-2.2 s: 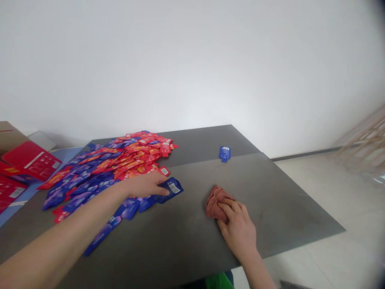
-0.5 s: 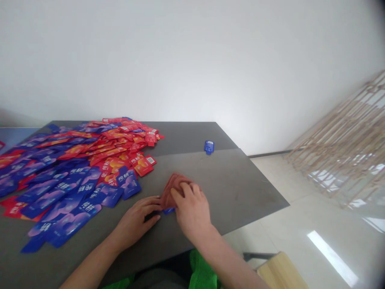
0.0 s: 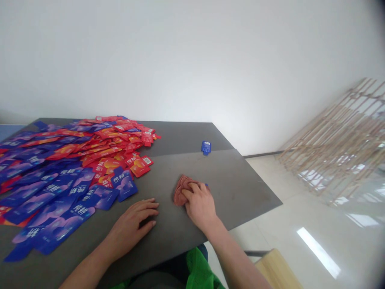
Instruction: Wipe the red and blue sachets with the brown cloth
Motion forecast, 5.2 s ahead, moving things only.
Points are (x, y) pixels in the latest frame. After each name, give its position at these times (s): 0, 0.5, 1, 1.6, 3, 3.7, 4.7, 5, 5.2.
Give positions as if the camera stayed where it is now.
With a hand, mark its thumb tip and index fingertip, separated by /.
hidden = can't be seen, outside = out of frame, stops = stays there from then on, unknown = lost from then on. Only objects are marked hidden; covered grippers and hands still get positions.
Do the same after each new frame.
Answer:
brown cloth: (185, 189) (201, 182) (176, 188) (176, 191) (177, 187) (178, 188) (177, 196) (192, 179) (175, 197)
blue sachet: (203, 188) (192, 194) (168, 207) (167, 210) (167, 207) (168, 206) (163, 210) (174, 203) (162, 212)
left hand: (155, 221)/(161, 214) (155, 220)/(159, 216) (154, 220)/(154, 224) (155, 221)/(160, 217) (152, 224)/(155, 225) (156, 221)/(163, 213) stops
right hand: (187, 199)/(182, 194) (204, 191)/(199, 182) (180, 198)/(174, 190) (175, 206)/(168, 194) (182, 199)/(175, 191) (181, 197)/(174, 190) (181, 203)/(174, 196) (192, 188)/(186, 182) (177, 206)/(173, 200)

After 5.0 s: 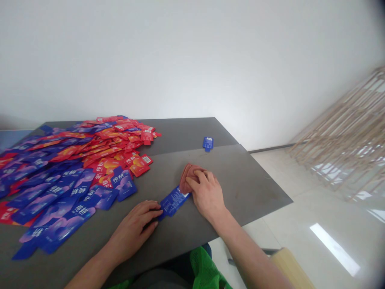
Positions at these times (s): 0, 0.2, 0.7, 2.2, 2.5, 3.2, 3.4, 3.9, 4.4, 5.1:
brown cloth: (191, 177) (173, 196) (178, 194) (200, 178) (200, 178) (199, 178) (200, 178) (199, 178) (199, 178) (165, 190)
blue sachet: (174, 201) (162, 211) (164, 207) (175, 201) (176, 199) (173, 195) (174, 185) (172, 193) (171, 194) (163, 209)
left hand: (156, 222)/(164, 214) (155, 221)/(164, 215) (155, 221)/(163, 214) (151, 219)/(160, 206) (168, 212)/(172, 201) (161, 201)/(171, 196) (166, 187)/(166, 190) (163, 193)/(164, 192) (146, 221)/(155, 208) (151, 230)/(160, 219)
right hand: (191, 187)/(185, 181) (176, 205)/(172, 199) (182, 200)/(177, 194) (201, 186)/(196, 182) (201, 186)/(196, 182) (201, 186)/(196, 182) (201, 186)/(196, 182) (201, 188)/(196, 181) (202, 188)/(197, 180) (170, 198)/(162, 192)

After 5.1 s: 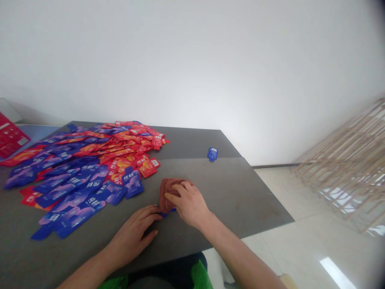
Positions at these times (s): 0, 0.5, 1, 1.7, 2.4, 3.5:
brown cloth: (170, 193) (177, 187) (175, 191) (175, 190) (187, 182) (186, 185)
blue sachet: (166, 212) (169, 204) (165, 206) (165, 206) (171, 201) (170, 202)
left hand: (152, 231)/(162, 221) (138, 239)/(156, 220) (141, 235)/(155, 221) (151, 227)/(163, 210) (149, 223)/(159, 218) (151, 223)/(158, 219)
right hand: (174, 201)/(167, 194) (180, 197)/(174, 189) (176, 199)/(173, 195) (176, 200)/(173, 194) (189, 187)/(185, 185) (187, 194)/(183, 187)

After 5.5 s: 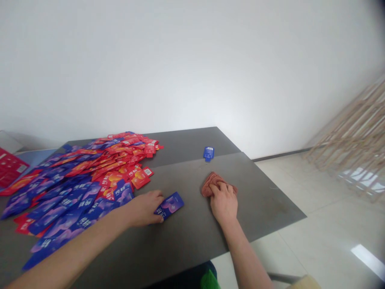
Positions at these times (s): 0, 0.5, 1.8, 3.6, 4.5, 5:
blue sachet: (170, 206) (171, 209) (178, 165) (210, 151) stops
left hand: (161, 219)/(165, 205) (158, 221)/(163, 208) (177, 164)/(173, 165) (47, 213)/(46, 216) unknown

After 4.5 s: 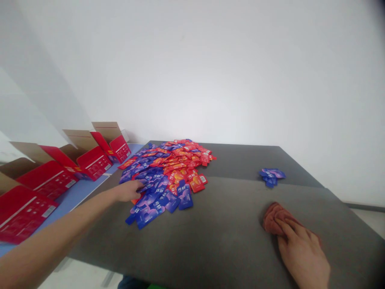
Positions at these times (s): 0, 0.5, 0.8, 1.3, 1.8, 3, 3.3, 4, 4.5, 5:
brown cloth: (280, 221) (280, 221) (280, 221) (279, 218) (280, 218) (219, 233) (219, 231) (251, 231) (280, 231) (281, 231)
blue sachet: hidden hidden (151, 186) (214, 231) (221, 243) (212, 257) (213, 257) (220, 240) stops
right hand: (282, 233)/(278, 221) (282, 233)/(278, 222) (283, 233)/(277, 221) (281, 230)/(276, 219) (282, 229)/(275, 216) (224, 248)/(219, 234) (221, 246)/(217, 232) (259, 249)/(252, 234) (280, 244)/(276, 231) (280, 245)/(275, 232)

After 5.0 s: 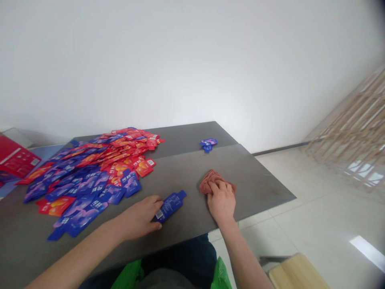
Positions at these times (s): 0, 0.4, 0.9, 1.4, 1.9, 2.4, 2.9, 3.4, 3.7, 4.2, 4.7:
brown cloth: (212, 181) (213, 182) (213, 182) (212, 182) (194, 182) (164, 194) (166, 186) (164, 186) (176, 176) (175, 178) (200, 179)
blue sachet: (170, 206) (168, 207) (168, 192) (166, 196) (166, 197) (164, 211) (166, 208) (166, 208) (169, 198) (168, 199) (167, 196)
left hand: (161, 225)/(166, 207) (151, 217)/(163, 203) (160, 193)/(162, 196) (156, 197)/(160, 195) (149, 217)/(155, 205) (154, 225)/(156, 205) (159, 227)/(160, 207) (158, 227)/(161, 208) (158, 226)/(160, 207) (158, 226)/(160, 207) (151, 225)/(157, 207)
right hand: (212, 191)/(209, 184) (212, 191)/(209, 184) (212, 192)/(210, 184) (213, 192)/(210, 184) (196, 192)/(192, 182) (164, 203)/(159, 197) (169, 196)/(164, 192) (168, 195)/(161, 192) (177, 185)/(173, 183) (179, 188)/(174, 185) (201, 187)/(196, 182)

